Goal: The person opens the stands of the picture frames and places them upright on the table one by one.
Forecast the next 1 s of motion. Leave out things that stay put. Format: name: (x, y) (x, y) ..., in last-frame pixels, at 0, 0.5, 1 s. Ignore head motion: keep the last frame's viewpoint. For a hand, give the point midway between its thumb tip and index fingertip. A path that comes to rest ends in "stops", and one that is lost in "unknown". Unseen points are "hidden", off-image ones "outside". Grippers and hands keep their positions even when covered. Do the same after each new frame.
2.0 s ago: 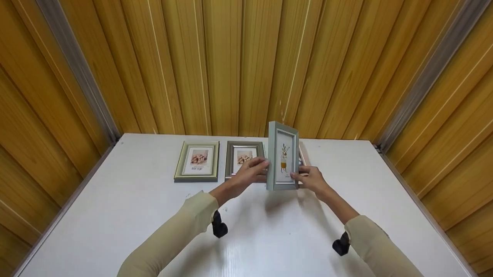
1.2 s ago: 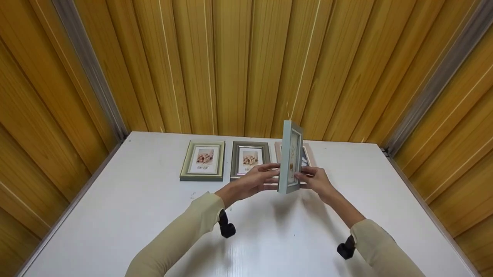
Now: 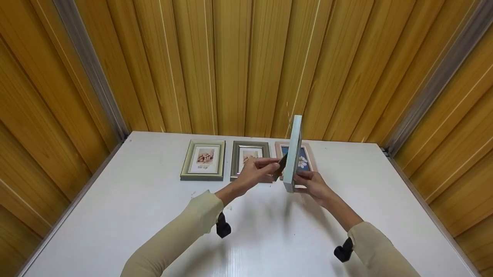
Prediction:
left hand: (284, 165) (276, 159) (278, 160)

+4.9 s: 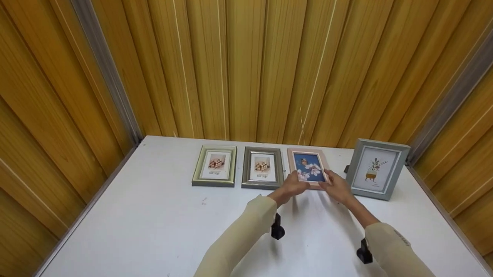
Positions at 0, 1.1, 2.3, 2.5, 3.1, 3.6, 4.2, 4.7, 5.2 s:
pink picture frame with blue floral print: hidden (309, 169) (295, 170) (293, 170) (296, 169) (304, 171) stops

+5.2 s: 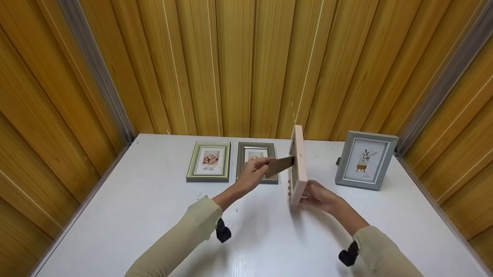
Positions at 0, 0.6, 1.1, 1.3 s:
pink picture frame with blue floral print: (297, 165) (294, 158) (302, 149) (304, 145)
left hand: (278, 165) (286, 165) (285, 157) (286, 152)
right hand: (298, 185) (303, 178) (322, 162) (327, 157)

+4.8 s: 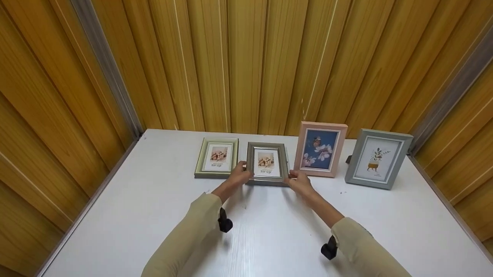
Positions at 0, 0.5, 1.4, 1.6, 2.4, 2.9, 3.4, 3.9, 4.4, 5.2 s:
dark silver picture frame: (267, 164) (269, 167) (272, 162) (273, 163) (284, 165) (289, 168) (289, 169) (297, 171) (298, 170) (282, 166)
left hand: (255, 171) (252, 174) (263, 168) (269, 168) (289, 173) (292, 177) (291, 184) (274, 176) (268, 174) (276, 175)
right hand: (291, 179) (292, 182) (292, 188) (289, 189) (287, 187) (285, 191) (285, 192) (291, 191) (292, 193) (296, 184)

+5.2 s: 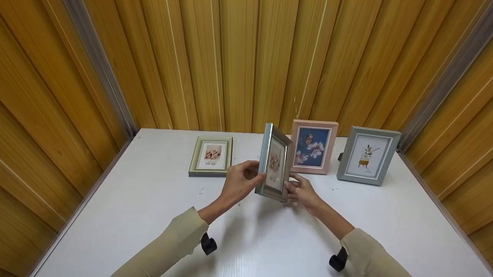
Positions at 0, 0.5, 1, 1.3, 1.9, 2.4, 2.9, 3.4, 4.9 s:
dark silver picture frame: (275, 163) (266, 161) (266, 149) (266, 145) stops
left hand: (269, 172) (251, 173) (246, 162) (246, 155) (247, 155) (249, 156) (231, 165) (192, 166) (199, 177)
right hand: (289, 181) (288, 176) (291, 163) (288, 160) (287, 159) (287, 161) (260, 185) (229, 179) (239, 173)

